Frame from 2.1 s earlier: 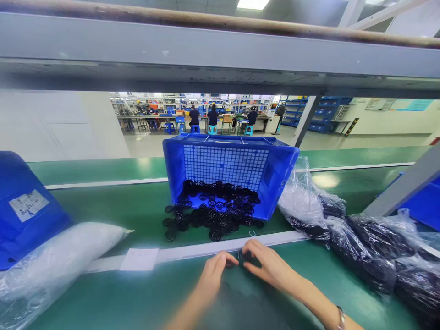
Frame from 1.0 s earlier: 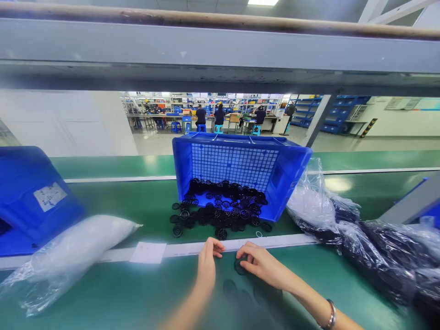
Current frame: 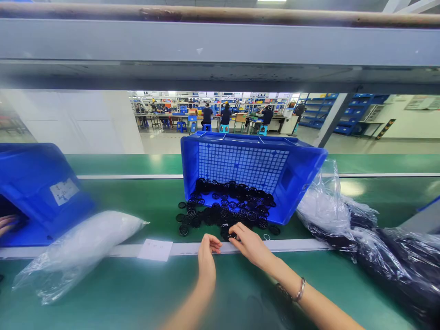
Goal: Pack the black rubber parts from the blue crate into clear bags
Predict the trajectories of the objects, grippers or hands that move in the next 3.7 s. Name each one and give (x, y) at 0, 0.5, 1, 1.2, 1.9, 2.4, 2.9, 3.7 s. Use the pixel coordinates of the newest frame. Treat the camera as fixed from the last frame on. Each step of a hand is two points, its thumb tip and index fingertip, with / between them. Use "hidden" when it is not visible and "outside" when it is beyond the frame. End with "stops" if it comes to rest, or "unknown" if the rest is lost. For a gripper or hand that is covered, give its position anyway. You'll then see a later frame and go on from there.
black spoked rubber wheel: (226, 232) (235, 277) hidden hidden hidden hidden hidden hidden
black spoked rubber wheel: hidden hidden hidden hidden hidden (235, 234) (260, 266) (265, 280)
left hand: (207, 235)/(218, 245) (207, 235)/(218, 244) (207, 235)/(218, 244) (207, 235)/(218, 244) (208, 235)/(220, 245) (209, 235)/(221, 245) (238, 253)/(251, 265) (239, 254)/(254, 268)
right hand: (232, 239)/(230, 237) (238, 271)/(236, 271) (229, 238)/(229, 232) (231, 240)/(228, 235) (240, 259)/(241, 264) (235, 241)/(232, 231) (259, 268)/(254, 265) (266, 271)/(262, 273)

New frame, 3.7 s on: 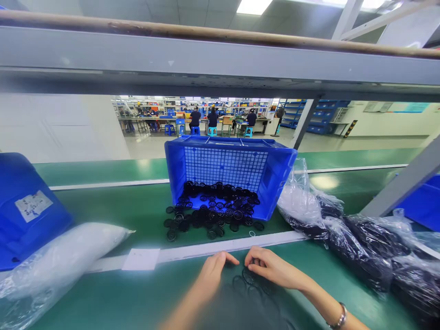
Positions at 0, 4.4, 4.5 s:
right hand: (250, 265)/(247, 268) outside outside

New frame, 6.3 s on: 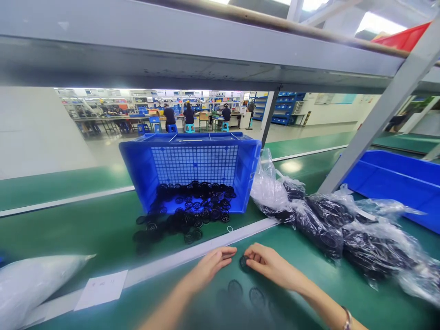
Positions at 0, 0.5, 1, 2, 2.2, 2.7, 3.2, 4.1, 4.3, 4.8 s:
black spoked rubber wheel: (224, 216) (225, 217) (231, 225) (246, 279) (246, 279) hidden hidden hidden hidden hidden
black spoked rubber wheel: hidden hidden (215, 219) (220, 226) (229, 250) (235, 275) (235, 275) hidden hidden hidden
black spoked rubber wheel: hidden hidden hidden (229, 217) (229, 217) (229, 217) (231, 217) (233, 218) (233, 216) (231, 260)
left hand: (225, 251)/(242, 253) (236, 273)/(248, 266) (224, 251)/(239, 255) (200, 230)/(214, 237) (201, 230)/(215, 237) (207, 235)/(222, 245) (205, 234)/(220, 243) (193, 229)/(204, 240) stops
right hand: (247, 259)/(246, 260) (229, 215)/(229, 211) (232, 219)/(231, 220) (221, 230)/(217, 228) (227, 246)/(227, 244) (234, 252)/(232, 260) (223, 225)/(222, 227) (231, 223)/(231, 222) (232, 217)/(233, 216) (234, 263)/(233, 260)

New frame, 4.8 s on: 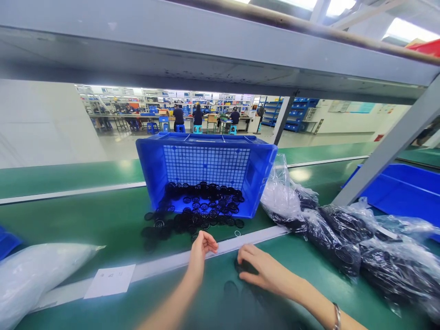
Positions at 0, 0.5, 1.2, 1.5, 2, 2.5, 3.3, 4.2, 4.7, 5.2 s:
black spoked rubber wheel: (241, 266) (247, 280) (247, 280) (247, 280) (247, 280) (247, 280) hidden hidden hidden hidden
black spoked rubber wheel: (239, 223) (240, 223) (264, 279) (264, 279) (264, 279) hidden hidden hidden hidden hidden
black spoked rubber wheel: hidden hidden hidden (232, 219) (245, 245) (255, 274) hidden hidden hidden hidden
black spoked rubber wheel: hidden hidden hidden hidden (229, 223) (233, 224) (234, 276) (230, 281) stops
black spoked rubber wheel: hidden hidden hidden hidden hidden hidden hidden hidden (217, 215) (225, 232)
right hand: (242, 269)/(242, 266) (240, 225)/(240, 221) (251, 245)/(251, 249) (232, 223)/(230, 221) (247, 243)/(245, 244) (234, 228)/(234, 226) (235, 269)/(232, 265) (234, 256)/(234, 257) (218, 219)/(215, 213) (223, 226)/(224, 226)

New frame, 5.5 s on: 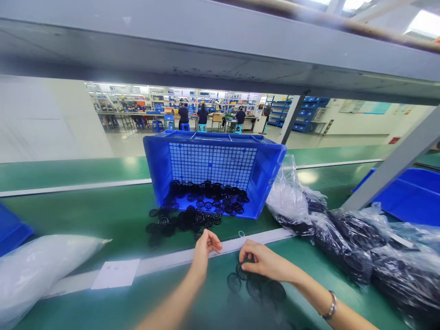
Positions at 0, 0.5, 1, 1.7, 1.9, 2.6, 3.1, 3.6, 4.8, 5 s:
black spoked rubber wheel: hidden (220, 215) (219, 236) hidden hidden hidden hidden hidden hidden hidden
black spoked rubber wheel: hidden hidden hidden (207, 236) (209, 235) (216, 284) hidden hidden hidden hidden
black spoked rubber wheel: hidden hidden hidden hidden hidden (199, 240) (219, 272) hidden hidden hidden
black spoked rubber wheel: hidden hidden hidden hidden hidden hidden hidden (211, 220) (215, 234) (216, 235)
left hand: (208, 229)/(218, 243) (199, 227)/(210, 241) (198, 227)/(209, 241) (184, 225)/(193, 237) (184, 225)/(194, 236) (177, 226)/(188, 235) (179, 225)/(190, 235) stops
right hand: (243, 264)/(242, 261) (220, 217)/(218, 213) (219, 235)/(220, 233) (209, 241)/(205, 235) (213, 235)/(209, 232) (201, 243)/(197, 239) (220, 267)/(217, 267) (209, 224)/(209, 217) (214, 231)/(214, 228) (216, 233)/(216, 231)

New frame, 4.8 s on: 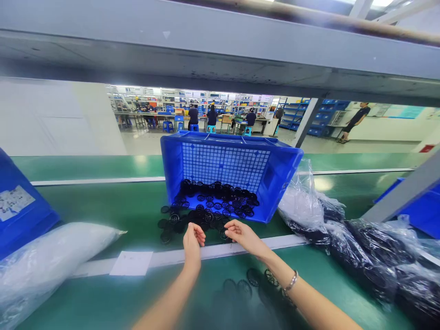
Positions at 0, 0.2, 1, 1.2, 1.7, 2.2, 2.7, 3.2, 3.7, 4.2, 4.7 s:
black spoked rubber wheel: hidden hidden (225, 224) (223, 225) (221, 276) (220, 286) (220, 286) hidden hidden hidden hidden
black spoked rubber wheel: hidden hidden hidden hidden hidden (226, 221) (225, 223) (229, 274) hidden hidden hidden
black spoked rubber wheel: hidden hidden hidden hidden hidden hidden hidden hidden (213, 226) (247, 278) hidden
right hand: (225, 232)/(224, 229) (227, 234)/(227, 232) (224, 226)/(223, 222) (222, 230)/(222, 226) (222, 273)/(220, 270) (227, 226)/(226, 224) (223, 225)/(225, 223) (231, 271)/(231, 269) (215, 232)/(211, 228) (245, 272)/(241, 271) (205, 235)/(200, 230)

